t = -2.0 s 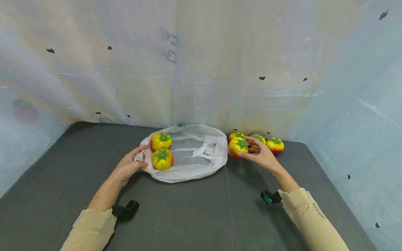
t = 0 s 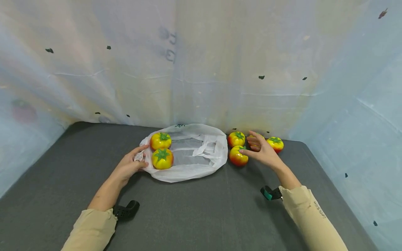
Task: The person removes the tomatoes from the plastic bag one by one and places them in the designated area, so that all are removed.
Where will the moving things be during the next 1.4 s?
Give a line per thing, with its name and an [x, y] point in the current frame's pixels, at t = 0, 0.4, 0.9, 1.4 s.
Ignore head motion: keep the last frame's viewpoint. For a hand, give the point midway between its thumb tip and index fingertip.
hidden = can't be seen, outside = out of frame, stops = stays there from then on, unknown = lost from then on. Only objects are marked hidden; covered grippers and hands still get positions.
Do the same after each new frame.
right hand: [242, 140] [228, 138] [210, 140] [195, 142]

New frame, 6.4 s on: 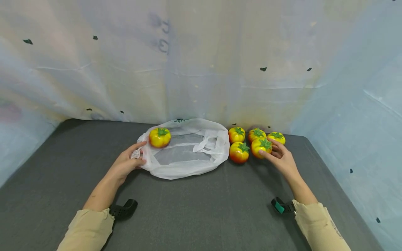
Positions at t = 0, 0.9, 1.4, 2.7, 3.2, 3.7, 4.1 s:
yellow-red tomato: [261, 148] [260, 154] [260, 155] stops
right hand: [263, 144] [261, 150] [262, 150] [243, 133] [226, 127] [209, 126] [195, 128]

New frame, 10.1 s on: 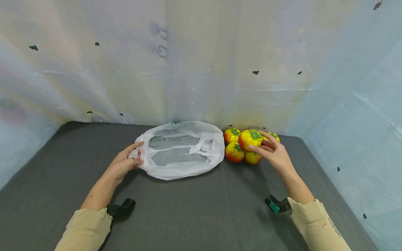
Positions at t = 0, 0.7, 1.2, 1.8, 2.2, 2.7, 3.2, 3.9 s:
yellow-red tomato: [251, 139] [267, 143] [274, 148] [274, 151] [273, 155] stops
right hand: [254, 139] [270, 141] [276, 146] [277, 149] [275, 153] [276, 155] [279, 153] [276, 146]

